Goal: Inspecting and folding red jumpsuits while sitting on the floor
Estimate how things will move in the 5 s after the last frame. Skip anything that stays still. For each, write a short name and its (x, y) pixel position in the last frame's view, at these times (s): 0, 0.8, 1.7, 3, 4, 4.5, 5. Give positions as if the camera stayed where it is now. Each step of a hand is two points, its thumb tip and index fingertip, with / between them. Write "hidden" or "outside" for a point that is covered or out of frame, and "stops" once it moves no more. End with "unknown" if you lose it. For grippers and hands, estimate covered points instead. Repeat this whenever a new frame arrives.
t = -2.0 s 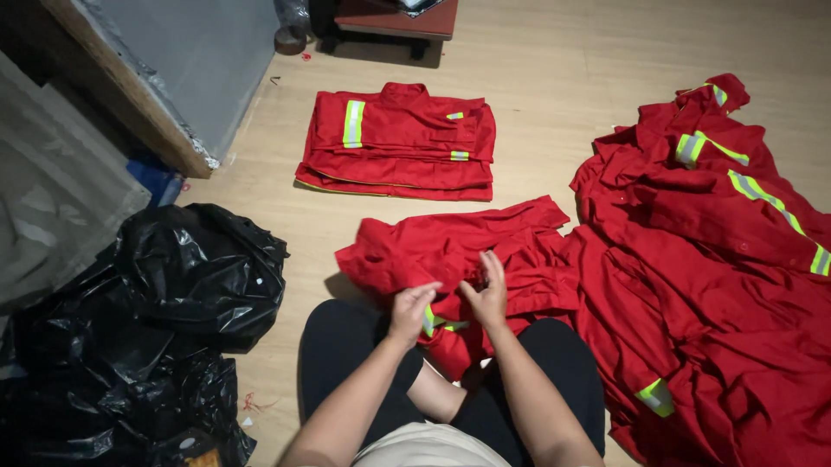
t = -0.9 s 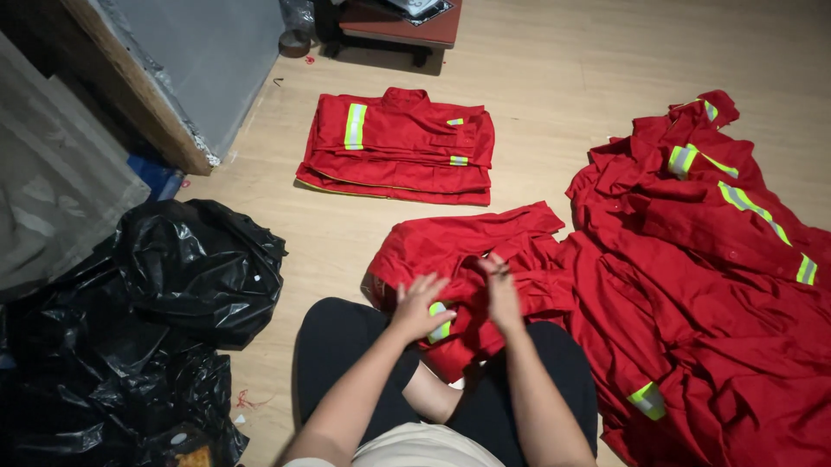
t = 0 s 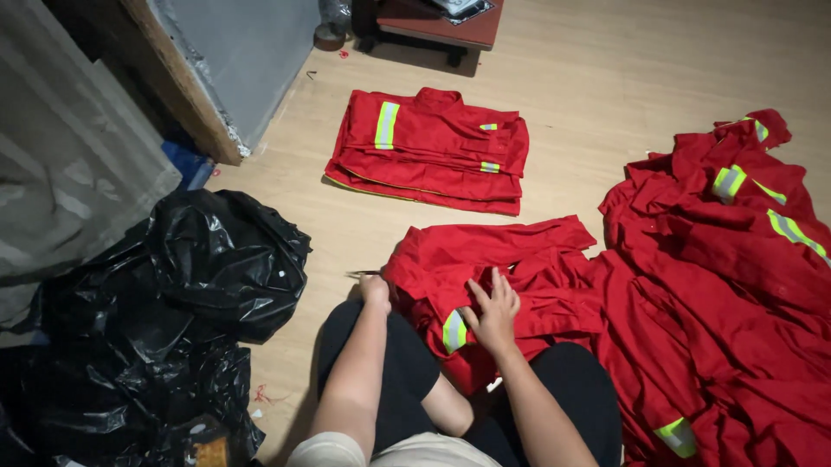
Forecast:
red jumpsuit with reflective stripes: (487, 285) (501, 292) (502, 300) (520, 307) (506, 311) (469, 294) (467, 305)
left hand: (377, 271)/(372, 266) (423, 279)/(427, 276) (461, 300)/(469, 303) (467, 296)/(471, 283) (458, 245)/(473, 237) (494, 321)/(498, 274) (476, 275)/(469, 262)
right hand: (463, 308)/(468, 281) (468, 315)/(485, 274) (529, 308)/(526, 286) (588, 329)/(595, 322) (558, 315)/(558, 292) (540, 279)/(545, 271) (512, 301)/(512, 284)

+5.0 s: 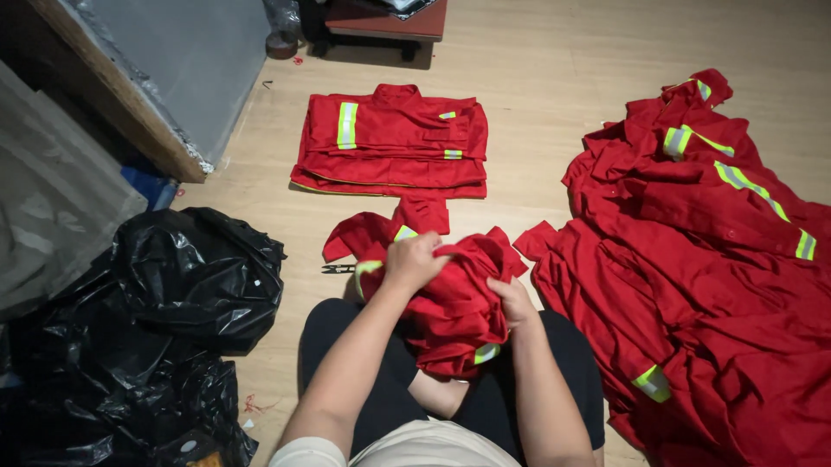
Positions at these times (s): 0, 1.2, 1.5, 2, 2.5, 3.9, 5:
left hand: (445, 258)/(437, 246) (420, 234)/(422, 236) (417, 222)/(419, 225) (433, 230)/(435, 232) (417, 217)/(419, 220) (396, 247)/(380, 227) (450, 270)/(448, 270)
right hand: (483, 278)/(482, 262) (513, 261)/(539, 248) (448, 289)/(469, 296) (454, 280)/(452, 275) (467, 275)/(468, 273) (500, 263)/(502, 258) (506, 251)/(505, 253)

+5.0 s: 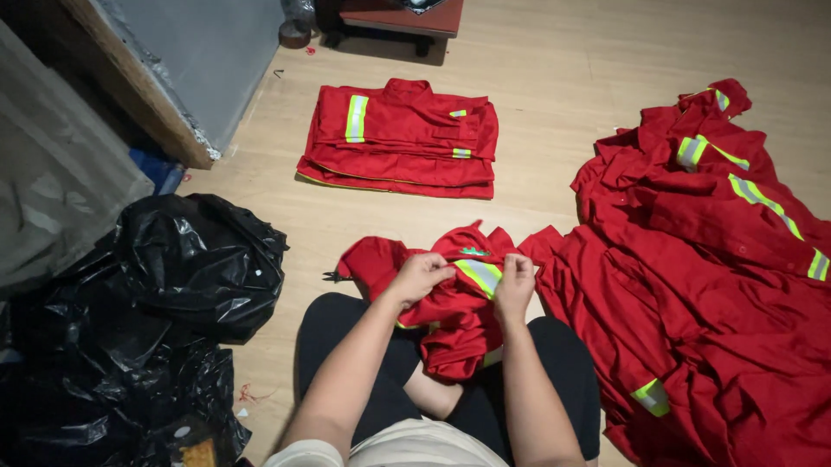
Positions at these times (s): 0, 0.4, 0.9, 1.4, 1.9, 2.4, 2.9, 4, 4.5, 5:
left hand: (453, 270)/(451, 270) (465, 261)/(460, 263) (479, 284)/(468, 276) (412, 281)/(429, 253) (389, 293)/(412, 268) (385, 287)/(399, 254) (378, 276)/(375, 248) (413, 263)/(422, 261) (451, 304)/(433, 269) (436, 265)/(435, 265)
right hand: (511, 254)/(509, 256) (455, 286)/(452, 280) (456, 294)/(466, 302) (515, 273)/(498, 269) (494, 262)/(487, 268) (446, 287)/(452, 288) (452, 265)/(456, 266) (423, 293)/(437, 295) (459, 274)/(457, 274) (452, 279)/(451, 280)

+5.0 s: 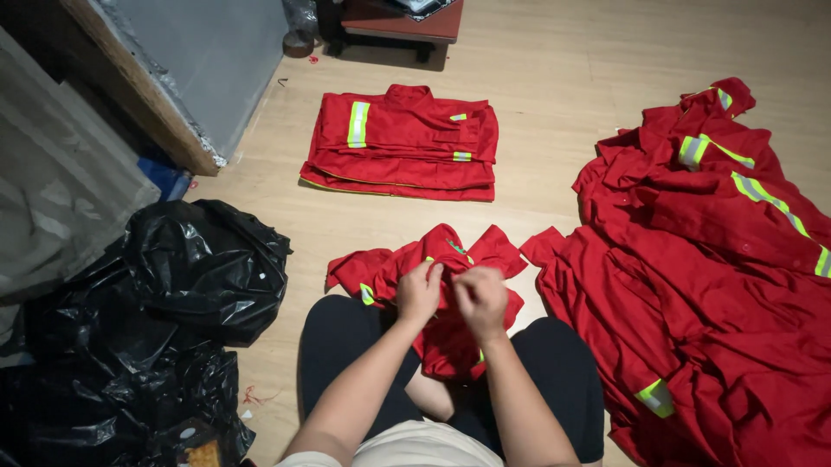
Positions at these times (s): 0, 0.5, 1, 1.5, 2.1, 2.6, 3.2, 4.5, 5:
left hand: (440, 266)/(439, 266) (463, 283)/(461, 275) (417, 284)/(416, 270) (380, 271)/(380, 263) (434, 268)/(429, 266) (423, 299)/(430, 282) (413, 273)/(424, 270) (417, 258)/(425, 264) (460, 281)/(439, 258)
right hand: (455, 279)/(454, 280) (464, 294)/(460, 307) (459, 302)/(454, 307) (536, 262)/(535, 267) (441, 281)/(451, 262) (485, 263)/(483, 260) (466, 267)/(463, 266) (473, 274)/(478, 271) (482, 268)/(478, 263)

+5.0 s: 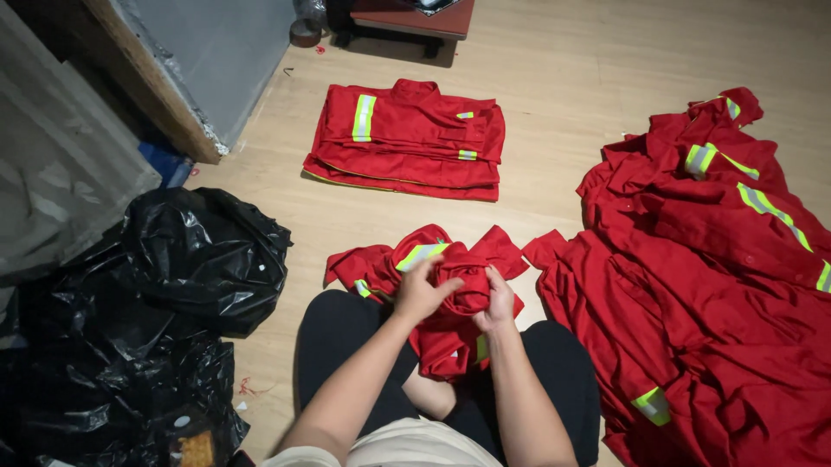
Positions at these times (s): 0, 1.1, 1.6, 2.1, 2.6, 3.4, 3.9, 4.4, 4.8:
left hand: (463, 282)/(443, 258) (435, 261)/(439, 258) (432, 269)/(431, 266) (470, 279)/(464, 260) (453, 267)/(453, 265) (436, 264)/(438, 270) (411, 256)/(415, 259) (424, 253)/(423, 260) (403, 256)/(403, 263)
right hand: (485, 269)/(482, 264) (455, 300)/(468, 275) (498, 270)/(491, 269) (477, 270)/(481, 275) (482, 270)/(500, 245) (442, 298)/(458, 286) (528, 264)/(520, 269) (461, 307)/(461, 297) (520, 266)/(517, 263)

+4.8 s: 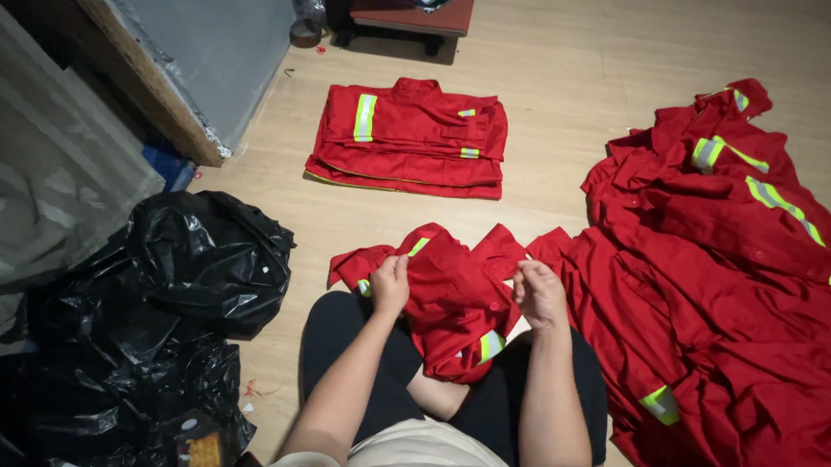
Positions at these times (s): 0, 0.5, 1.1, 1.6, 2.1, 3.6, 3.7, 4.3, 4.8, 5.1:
left hand: (404, 256)/(405, 264) (431, 263)/(415, 245) (408, 253)/(415, 245) (399, 248)/(413, 238) (419, 264)/(417, 251) (418, 249)/(406, 256) (388, 230)/(382, 244) (396, 254)/(382, 228) (377, 243)/(377, 240) (369, 241)/(356, 226)
right hand: (523, 265)/(520, 262) (485, 280)/(487, 280) (479, 265)/(506, 245) (495, 264)/(481, 264) (447, 289)/(469, 248) (484, 286)/(483, 264) (484, 281)/(490, 265) (502, 264)/(496, 273) (431, 306)/(441, 268) (473, 287)/(465, 275)

